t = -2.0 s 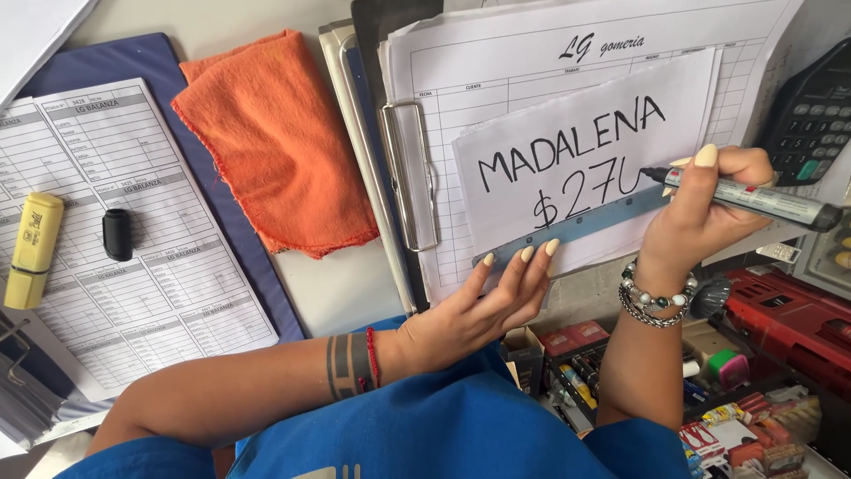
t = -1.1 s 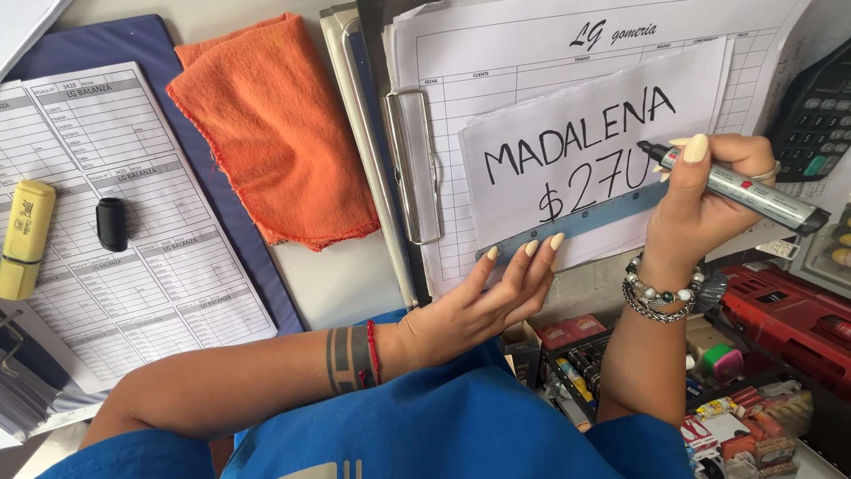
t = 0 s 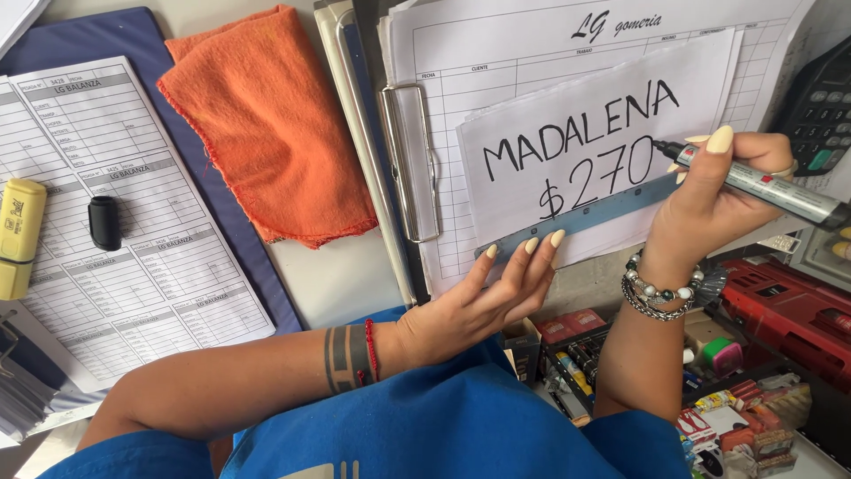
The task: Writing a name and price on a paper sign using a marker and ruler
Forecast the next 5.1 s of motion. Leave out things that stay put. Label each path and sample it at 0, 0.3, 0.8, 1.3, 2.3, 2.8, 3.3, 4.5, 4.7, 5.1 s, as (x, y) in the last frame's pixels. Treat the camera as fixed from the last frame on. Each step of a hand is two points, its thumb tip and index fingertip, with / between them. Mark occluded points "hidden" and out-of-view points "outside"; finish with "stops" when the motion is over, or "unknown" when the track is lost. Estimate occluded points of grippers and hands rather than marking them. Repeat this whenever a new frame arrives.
black marker with grey barrel: (755, 182) (754, 185) (748, 192) (745, 197) (738, 187) (741, 193) (773, 201) (762, 179) (761, 186) (766, 188)
right hand: (729, 135)/(721, 159) (729, 144)/(721, 169) (712, 157)/(707, 179) (698, 167)/(698, 183) (704, 143)/(696, 155) (696, 153)/(695, 170) (746, 166)/(743, 181) (722, 139)/(714, 162) (721, 150)/(715, 170) (727, 151)/(716, 173)

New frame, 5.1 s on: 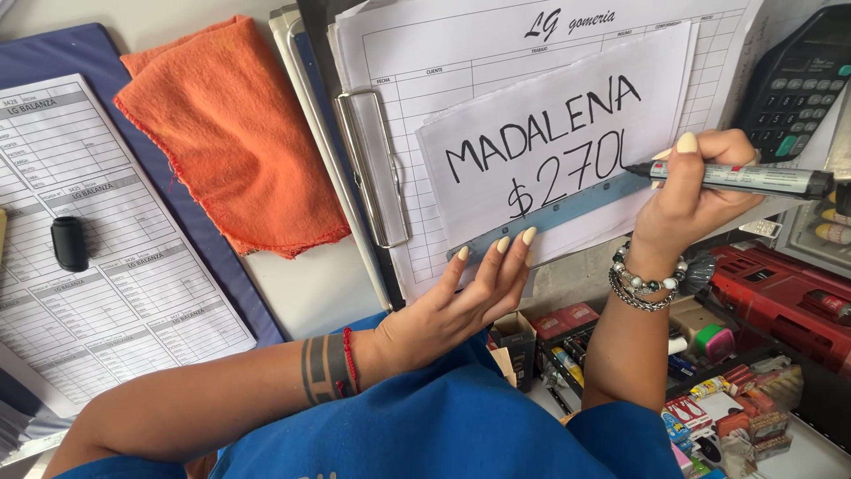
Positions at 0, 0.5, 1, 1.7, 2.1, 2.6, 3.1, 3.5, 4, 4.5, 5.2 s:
black marker with grey barrel: (729, 177) (741, 176) (741, 170) (726, 161) (721, 165) (718, 169) (729, 161) (732, 163) (731, 173) (731, 178) (733, 160)
right hand: (689, 142)/(681, 164) (702, 140)/(697, 164) (720, 125)/(706, 153) (708, 117)/(703, 136) (690, 124)/(688, 136) (690, 127)/(687, 138) (712, 115)/(703, 137) (720, 125)/(708, 150) (703, 144)/(704, 169) (700, 145)/(697, 164) (719, 119)/(705, 134)

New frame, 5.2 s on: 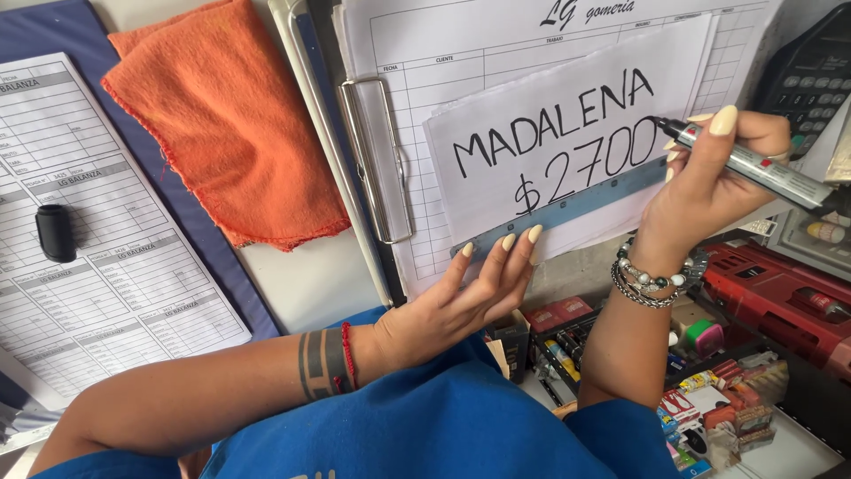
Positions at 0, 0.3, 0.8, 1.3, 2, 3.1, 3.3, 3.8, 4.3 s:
black marker with grey barrel: (745, 161) (786, 190) (711, 298) (609, 299) (614, 361) outside outside outside outside
black marker cap: (56, 233) (56, 233) (56, 233) (56, 233) (56, 233) outside outside (11, 449) (20, 349)
blue ruler: (560, 210) (561, 212) (561, 217) (573, 257) (560, 257) stops
left hand: (497, 289)/(530, 255) (498, 292)/(533, 258) (497, 320)/(544, 291) (515, 371)/(539, 345) (149, 314)/(94, 320) outside outside outside (3, 405)/(7, 358)
right hand: (733, 118)/(716, 134) (800, 156)/(772, 152) (723, 265)/(754, 241) (584, 284)/(622, 279) (644, 432)/(632, 355) outside outside outside (7, 262)/outside

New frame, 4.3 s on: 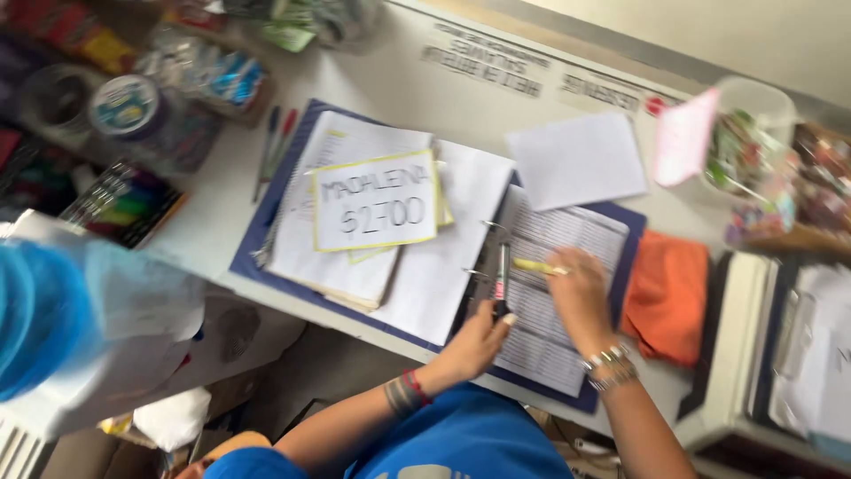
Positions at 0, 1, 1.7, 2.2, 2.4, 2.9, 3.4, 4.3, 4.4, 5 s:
black marker with grey barrel: (501, 277) (535, 291) stops
black marker cap: (501, 311) (523, 319) stops
yellow highlighter: (541, 267) outside outside outside outside outside outside outside outside outside
yellow highlighter cap: (523, 263) outside outside outside outside outside outside (633, 330) stops
left hand: (508, 327)/(500, 310) (709, 412)/(714, 395) outside outside outside outside outside outside outside outside
right hand: (548, 275)/(548, 263) outside outside outside outside outside outside outside outside outside

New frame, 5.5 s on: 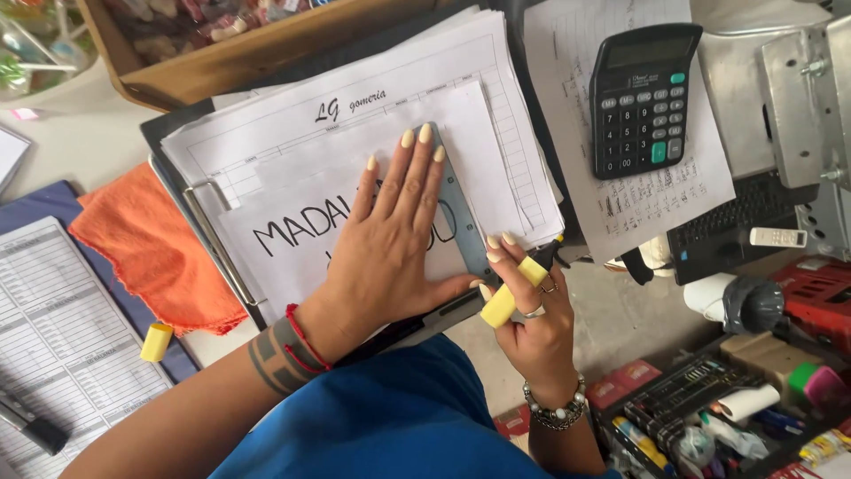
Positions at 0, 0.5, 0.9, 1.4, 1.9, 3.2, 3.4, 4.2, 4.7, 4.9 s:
yellow highlighter: (517, 289) (519, 290) (610, 309) (531, 242) (511, 230) (531, 234) (528, 238) (531, 233) (556, 226) (559, 258)
right hand: (484, 285)/(492, 258) (486, 289)/(492, 262) (600, 319)/(605, 281) (510, 238)/(508, 198) (496, 232)/(491, 194) (512, 246)/(506, 236) (510, 249)/(505, 235) (515, 245)/(508, 232) (546, 240)/(532, 216) (541, 267)/(550, 244)

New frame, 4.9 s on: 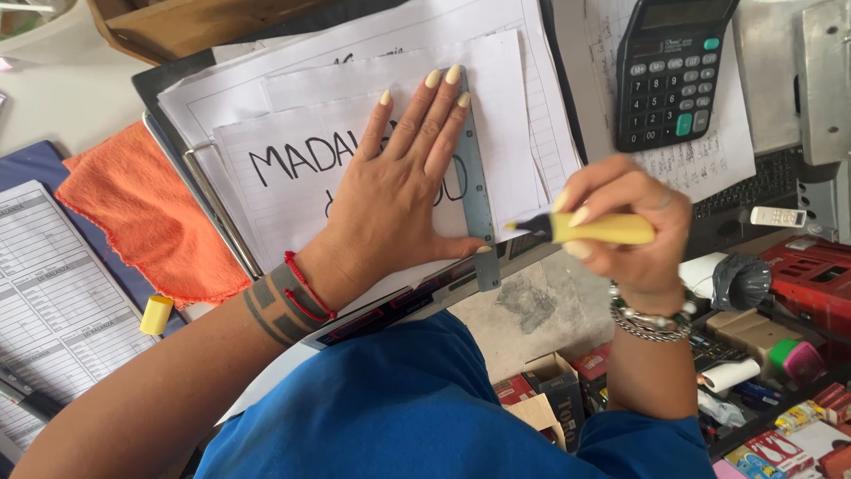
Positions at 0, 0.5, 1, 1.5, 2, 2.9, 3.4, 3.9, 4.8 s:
yellow highlighter: (593, 229) (566, 193) (559, 219) (560, 219) (555, 213) (545, 155) (539, 90) (533, 59) (538, 81)
right hand: (573, 239)/(583, 214) (544, 188)/(554, 191) (527, 217)/(550, 212) (529, 210)/(551, 209) (522, 202)/(546, 204) (509, 146)/(533, 147) (500, 86)/(526, 87) (494, 51)/(523, 51) (503, 65)/(530, 68)

